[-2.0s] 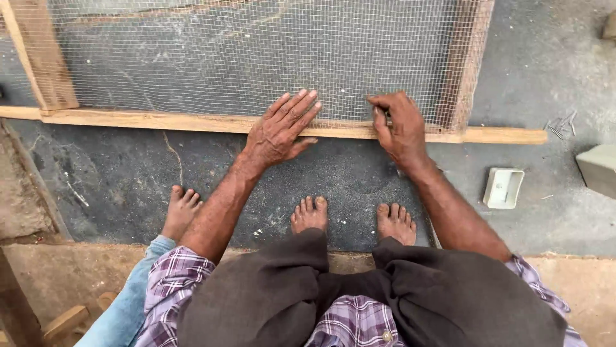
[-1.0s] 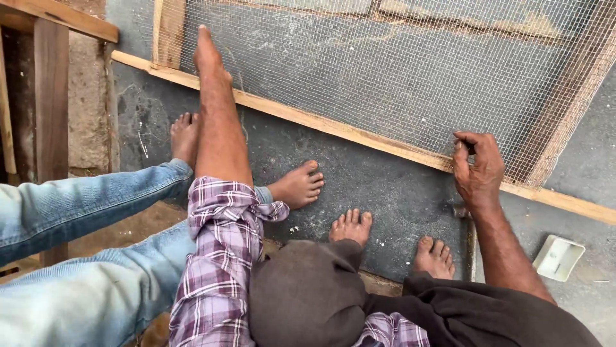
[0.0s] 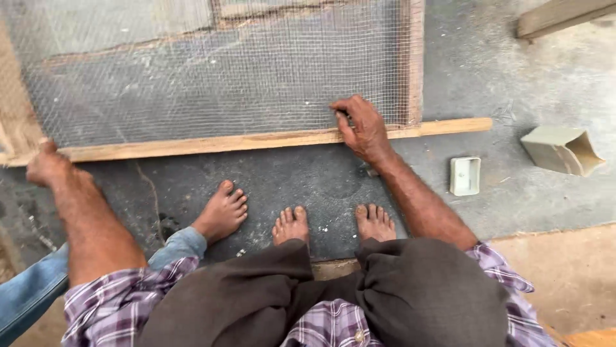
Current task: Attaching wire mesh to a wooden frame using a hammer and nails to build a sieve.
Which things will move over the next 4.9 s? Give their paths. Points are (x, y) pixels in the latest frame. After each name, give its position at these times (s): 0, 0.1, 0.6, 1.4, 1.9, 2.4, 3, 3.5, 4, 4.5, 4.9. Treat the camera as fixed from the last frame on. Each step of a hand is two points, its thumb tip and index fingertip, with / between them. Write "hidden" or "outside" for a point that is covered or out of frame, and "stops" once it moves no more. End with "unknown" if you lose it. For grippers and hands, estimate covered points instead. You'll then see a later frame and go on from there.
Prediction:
wooden sieve frame: (217, 67) (217, 62) outside (227, 38) stops
wire mesh sheet: (217, 63) (217, 57) outside (221, 42) stops
claw hammer: (372, 172) (372, 172) (372, 172) (372, 172) (372, 172) (372, 172) (372, 172) (372, 172) (372, 172) (372, 172) (429, 181)
small metal nail: hidden hidden hidden hidden hidden (274, 107) (271, 110) (260, 100) (249, 93) (271, 118) (276, 118)
left hand: (49, 138)/(47, 137) (49, 145)/(47, 152) (48, 117)/(53, 123) (187, 100)/(145, 75) (281, 120)/(268, 83) (276, 112)/(272, 107) (271, 112)/(270, 112) (262, 104)/(259, 104) (253, 98)/(247, 93) (273, 122)/(271, 122) (276, 125)/(276, 124)
right hand: (340, 113)/(335, 106) (340, 110)/(335, 101) (293, 115)/(288, 107) (295, 118)/(290, 111) (303, 119)/(298, 113) (282, 106)/(281, 105) (292, 109)/(285, 96) (336, 130)/(320, 110) (341, 132)/(321, 118) (344, 141)/(331, 121) (434, 215)/(447, 196)

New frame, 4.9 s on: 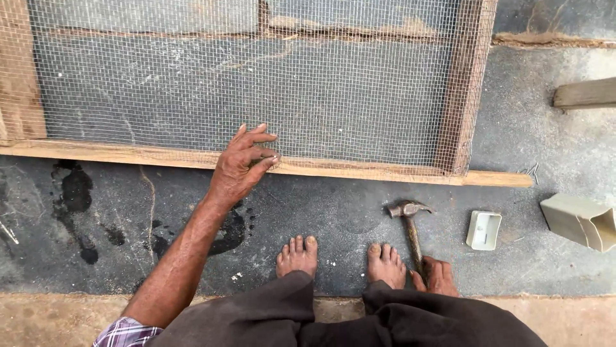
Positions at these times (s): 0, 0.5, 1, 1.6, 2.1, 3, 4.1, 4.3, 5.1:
claw hammer: (415, 243) (412, 252) (308, 187) (311, 179) (324, 181) (302, 185) (415, 243) (415, 272) (415, 272)
left hand: (275, 165)/(275, 164) (276, 166)/(275, 165) (272, 167)/(273, 164) (254, 153)/(264, 129) (249, 155)/(259, 129) (244, 146)/(253, 120) (352, 180)/(356, 136) (352, 186)/(359, 134) (352, 173)/(356, 131)
right hand: (413, 274)/(427, 257) (425, 279)/(432, 252) (344, 220)/(332, 192) (347, 213)/(336, 185) (343, 216)/(337, 185) (336, 214)/(328, 189) (417, 262)/(420, 250) (476, 238)/(477, 236) (525, 198)/(542, 194)

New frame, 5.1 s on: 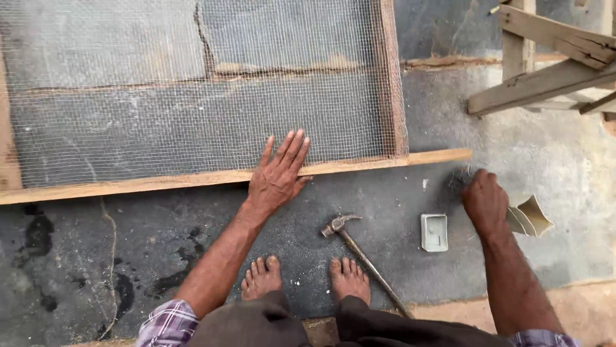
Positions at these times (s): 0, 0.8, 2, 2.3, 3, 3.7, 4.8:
claw hammer: (363, 258) (363, 258) (359, 236) (360, 202) (324, 177) (334, 172) (330, 169)
small metal nail: hidden (336, 215) (290, 158) (293, 160) (295, 162) hidden hidden
left hand: (311, 179)/(308, 140) (329, 228)/(331, 222) (292, 160)/(289, 158) (292, 163)/(291, 163) (295, 170)/(295, 166) (297, 176)/(289, 129) (301, 176)/(289, 131)
right hand: (466, 186)/(479, 180) (340, 220)/(343, 218) (361, 248)/(364, 234) (362, 221)/(362, 191) (343, 208)/(334, 178) (346, 204)/(340, 175) (349, 202)/(342, 171)

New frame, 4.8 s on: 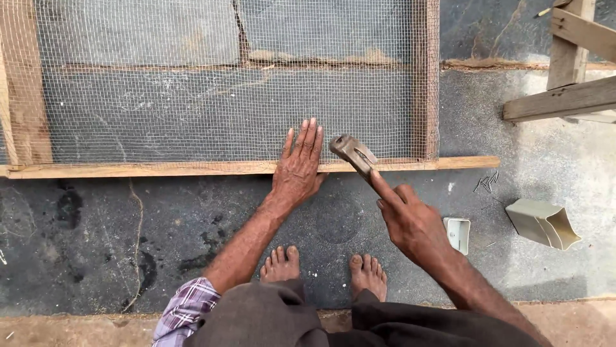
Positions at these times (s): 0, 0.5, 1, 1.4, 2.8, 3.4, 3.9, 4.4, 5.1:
wooden sieve frame: (226, 77) (226, 77) (226, 77) (226, 77) (224, 66) (241, 76) (253, 73) (238, 90) (243, 69)
wire mesh sheet: (221, 77) (221, 77) (221, 77) (221, 77) (211, 63) (225, 68) (240, 75) (229, 92) (217, 85)
claw hammer: (368, 173) (347, 185) (394, 235) (381, 243) stops
few small metal nails: hidden hidden hidden hidden (468, 145) (447, 147) (424, 149) (334, 195) hidden
left hand: (327, 176)/(320, 131) (328, 176)/(319, 132) (327, 172)/(322, 128) (284, 190)/(270, 149) (34, 135)/outside (59, 177)/(24, 202) (78, 201)/(49, 217) (65, 226)/(12, 224) outside
right hand: (379, 208)/(376, 176) (360, 216)/(355, 187) (395, 241)/(395, 236) (488, 188)/(494, 177) (467, 140)/(462, 143) (520, 110)/(515, 98) (411, 143)/(413, 131) (326, 201)/(322, 183) (180, 228)/(162, 171)

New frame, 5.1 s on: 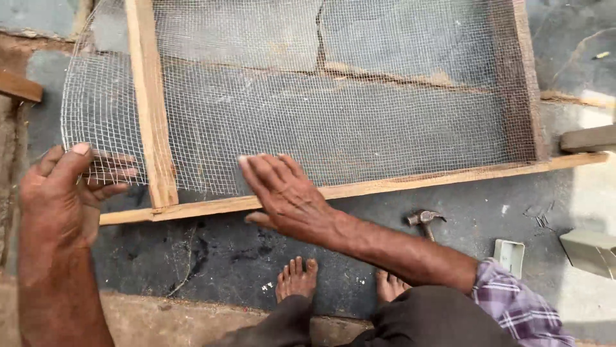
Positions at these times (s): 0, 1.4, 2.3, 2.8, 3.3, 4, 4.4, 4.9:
wire mesh sheet: (303, 87) (314, 74) (327, 67) (331, 68) (332, 63) (312, 93) (310, 90) (311, 88)
right hand: (250, 214)/(247, 159) (252, 183)/(239, 153) (255, 181)/(242, 152) (257, 185)/(245, 154) (258, 187)/(247, 154) (380, 152)/(375, 137) (383, 164)/(381, 151) (386, 170)/(378, 155)

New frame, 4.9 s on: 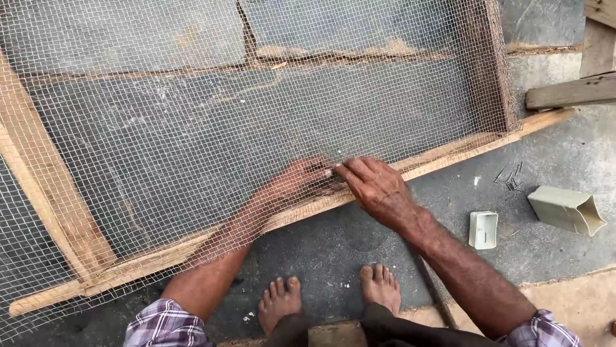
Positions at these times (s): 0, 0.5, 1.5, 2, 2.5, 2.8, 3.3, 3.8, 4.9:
wire mesh sheet: (241, 111) (254, 108) (249, 112) (249, 112) (249, 112) (245, 97) (257, 100) (255, 102) (260, 62)
few small metal nails: hidden hidden hidden (328, 251) hidden hidden hidden hidden (278, 166)
left hand: (332, 174)/(331, 173) (331, 178)/(325, 174) (278, 249)/(259, 210) (322, 265)/(329, 247) (283, 238)/(288, 233) outside (33, 214)/(24, 216) (47, 217)/(39, 214) (286, 167)/(282, 161)
right hand: (350, 182)/(339, 167) (360, 178)/(349, 163) (350, 204)/(349, 195) (333, 254)/(324, 224) (326, 246)/(318, 216) (292, 228)/(272, 180) (304, 199)/(270, 187) (303, 208)/(273, 195) (314, 216)/(295, 189)

